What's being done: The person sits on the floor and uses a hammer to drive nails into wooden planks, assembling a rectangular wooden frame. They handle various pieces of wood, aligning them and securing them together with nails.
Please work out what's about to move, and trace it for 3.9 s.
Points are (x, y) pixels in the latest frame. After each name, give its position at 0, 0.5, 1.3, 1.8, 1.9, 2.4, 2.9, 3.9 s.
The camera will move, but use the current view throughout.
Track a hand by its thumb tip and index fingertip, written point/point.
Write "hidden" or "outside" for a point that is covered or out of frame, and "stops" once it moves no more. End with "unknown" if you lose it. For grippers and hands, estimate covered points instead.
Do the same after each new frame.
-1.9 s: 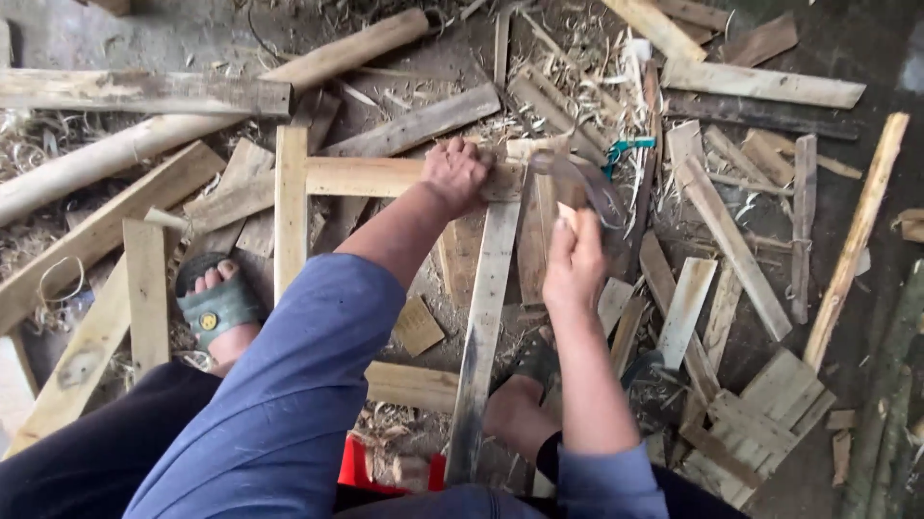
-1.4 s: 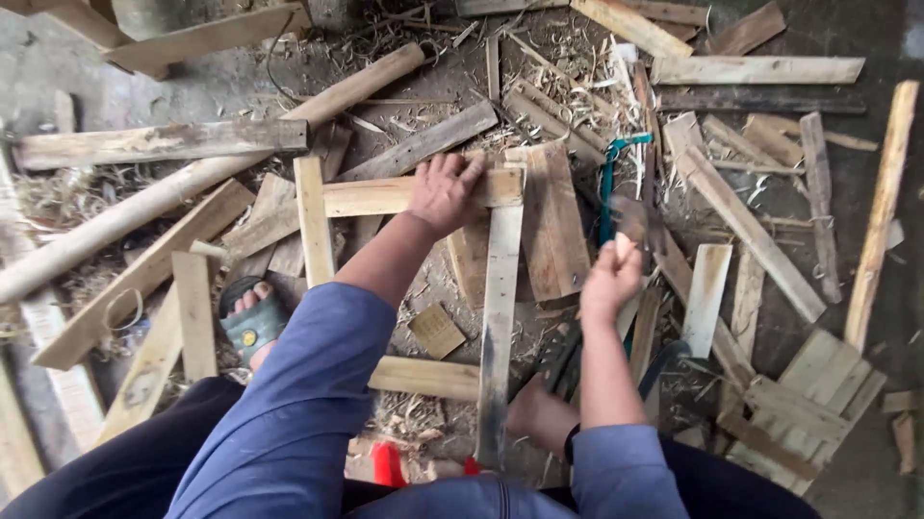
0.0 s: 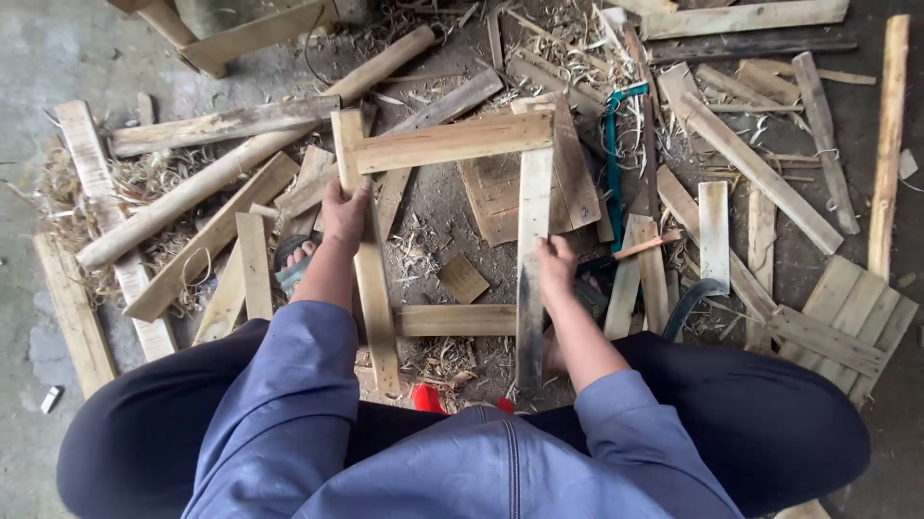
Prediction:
rectangular wooden frame: (448, 242) (487, 251) (506, 271) (497, 269) (499, 271) (499, 269) (500, 267) (498, 261)
left hand: (371, 180)/(356, 183) (413, 176)/(395, 161) (452, 199)/(443, 185) (452, 187)/(448, 163) (451, 186)/(447, 155) (451, 193)/(454, 179) (454, 194)/(456, 183) (468, 180)/(459, 176)
right hand: (536, 242)/(540, 240) (575, 258)/(572, 257) (578, 250)/(602, 229) (501, 205)/(499, 171) (504, 208)/(502, 173) (500, 200)/(499, 170) (501, 197)/(500, 165) (537, 196)/(548, 173)

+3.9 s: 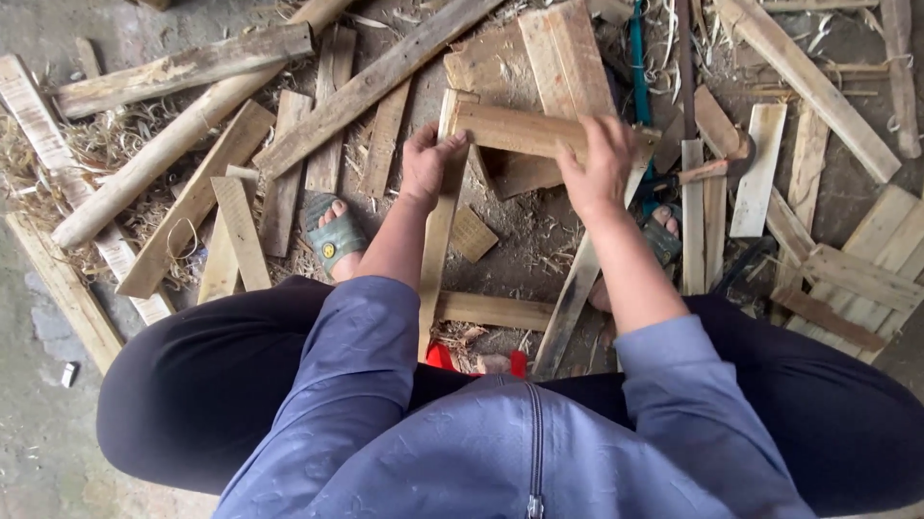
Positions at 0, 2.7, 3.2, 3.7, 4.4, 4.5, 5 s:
rectangular wooden frame: (517, 228) hidden (782, 121) (687, 29) (374, 197) (382, 197) (388, 191)
long round wooden pole: (214, 104) (237, 158) (275, 186) (312, 161) (287, 131) stops
left hand: (476, 134)/(465, 129) (161, 212)/(156, 193) (194, 268)/(177, 267) (306, 277)/(281, 258) (240, 305)/(232, 300) (240, 307)/(231, 302) (239, 295)/(235, 296)

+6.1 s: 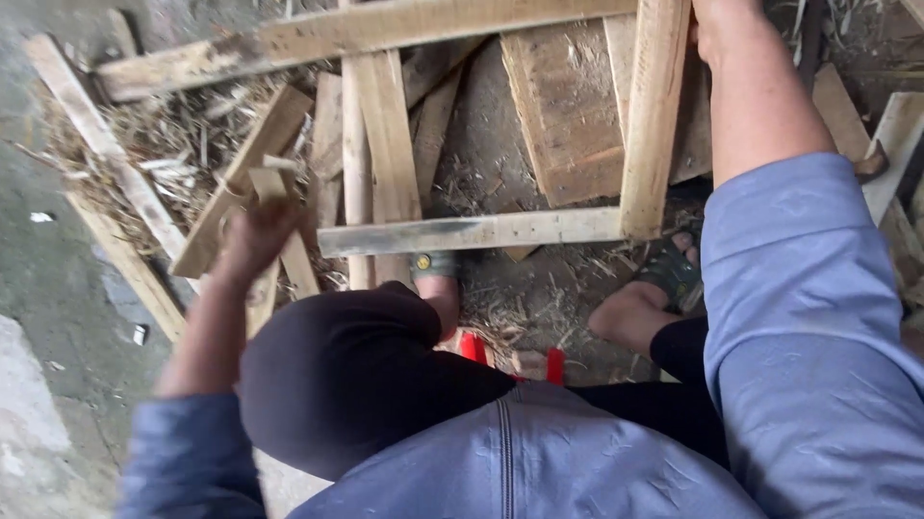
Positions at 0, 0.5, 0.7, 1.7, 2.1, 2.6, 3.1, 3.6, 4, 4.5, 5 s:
claw hammer with orange and black handle: (863, 167) (863, 167) (863, 167) (863, 167) (863, 167) (863, 167) (863, 167) (863, 167) (798, 167) (855, 170) (733, 98)
rectangular wooden frame: (484, 130) (492, 127) (491, 122) (494, 118) (497, 119) (486, 115) (481, 113) (486, 113) (482, 106) (462, 113) (457, 129)
left hand: (308, 215)/(308, 213) (580, 52)/outside (603, 37)/(607, 5) (622, 54)/outside (623, 54)/outside (622, 57)/outside (589, 57)/(653, 21) (612, 54)/(647, 20) (638, 59)/(645, 5) (640, 62)/outside (634, 73)/(612, 22)
right hand: (672, 0)/outside outside (698, 33)/(729, 16) (633, 99)/(690, 48) (634, 96)/(692, 47) (636, 89)/(685, 35) (717, 157)/(727, 164) (717, 201)/(724, 195) (699, 169)/(704, 191) (755, 194)/(755, 202) (693, 158)/(673, 190)

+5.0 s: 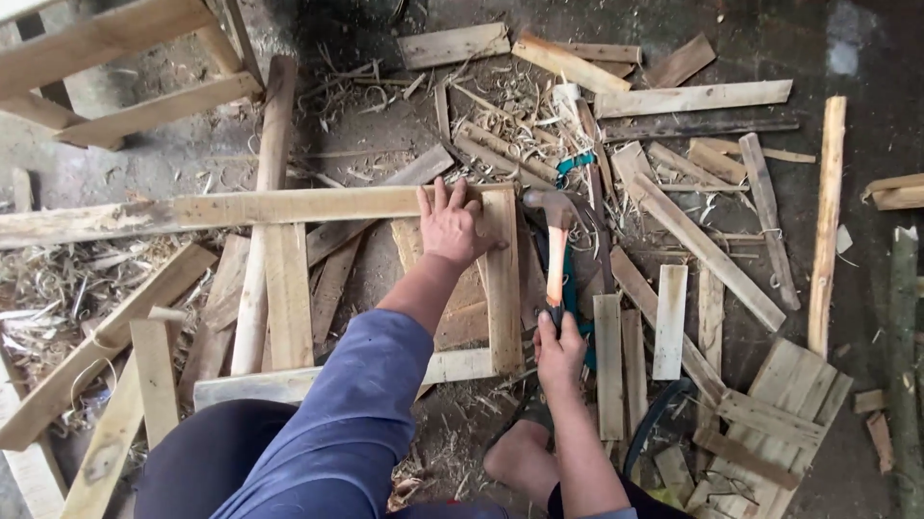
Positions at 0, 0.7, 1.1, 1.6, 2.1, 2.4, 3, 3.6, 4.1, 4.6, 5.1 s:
claw hammer with orange and black handle: (554, 300) (554, 303) (562, 311) (546, 311) (547, 304) (544, 291) (560, 312) (564, 308) (547, 305) (601, 324) (673, 405)
rectangular wooden frame: (358, 288) (358, 288) (358, 295) (357, 293) (356, 290) (352, 287) (366, 285) (368, 284) (364, 277) (375, 278) (404, 277)
left hand: (498, 248)/(478, 213) (499, 247)/(483, 216) (500, 251)/(481, 220) (503, 253)/(480, 218) (501, 252)/(479, 218) (499, 252)/(480, 217) (478, 231)/(469, 192) (462, 214)/(469, 188) (464, 208)/(469, 185) (478, 340)/(458, 313) (483, 361)/(458, 341)
right hand: (548, 313)/(538, 337) (545, 312)/(550, 333) (551, 315)/(556, 330) (541, 315)/(545, 333) (539, 309)/(549, 318) (540, 301)/(549, 317) (557, 317)/(554, 344) (561, 312)/(553, 341) (547, 312)/(553, 326) (587, 326)/(582, 346) (637, 386)/(625, 411)

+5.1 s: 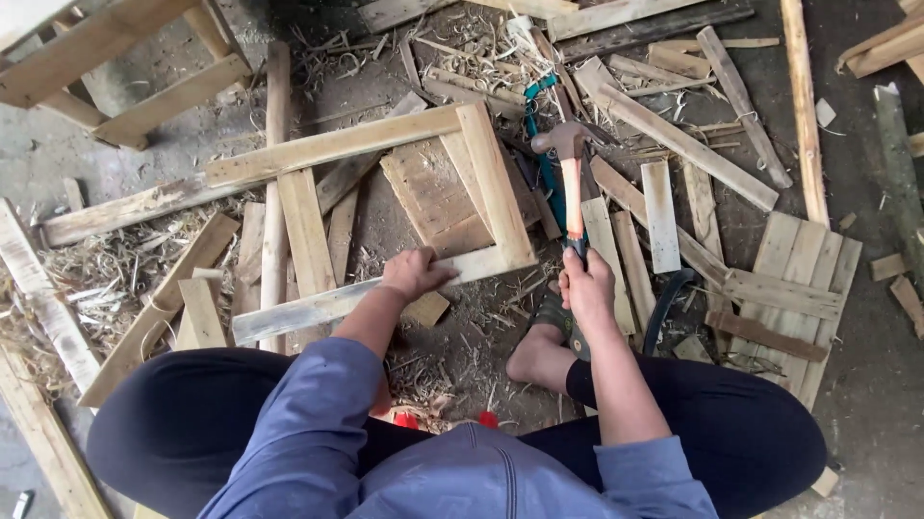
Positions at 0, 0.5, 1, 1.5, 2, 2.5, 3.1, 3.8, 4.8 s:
claw hammer with orange and black handle: (576, 238) (560, 252) (552, 250) (574, 229) (562, 238) (551, 226) (546, 209) (525, 208) (539, 230)
rectangular wooden frame: (375, 219) (347, 191) (342, 196) (348, 189) (340, 198) (338, 210) (343, 220) stops
left hand: (455, 278)/(434, 271) (448, 224)/(428, 222) (447, 221)/(424, 219) (448, 222)/(430, 213) (501, 208)/(496, 200) (493, 229)/(489, 184) (485, 215)/(492, 188) (482, 215)/(490, 185) (475, 212)/(487, 185)
right hand: (569, 253)/(563, 276) (551, 264)/(554, 282) (548, 259)/(555, 274) (568, 261)/(584, 257) (551, 254)/(564, 257) (554, 250)/(561, 215) (560, 232)/(550, 200) (537, 233)/(528, 198) (549, 253)/(540, 214)

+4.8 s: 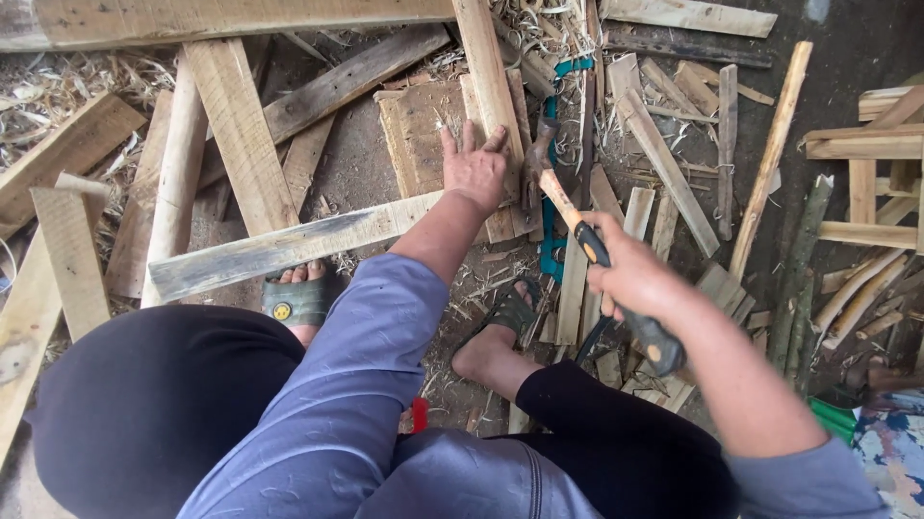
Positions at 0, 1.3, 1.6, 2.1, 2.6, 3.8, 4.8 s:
claw hammer with orange and black handle: (586, 238) (619, 241) (560, 289) (574, 284) (604, 250) (636, 185) (582, 286)
left hand: (489, 179)/(509, 151) (506, 196)/(513, 149) (503, 193)/(509, 147) (498, 192)/(505, 148) (502, 196)/(506, 149) (499, 186)/(507, 144) (499, 197)/(501, 148)
right hand: (596, 270)/(588, 218) (590, 272)/(607, 256) (545, 307)/(553, 297) (564, 293)/(565, 306) (593, 268)/(600, 277) (651, 193)/(648, 202) (572, 286)/(572, 316)

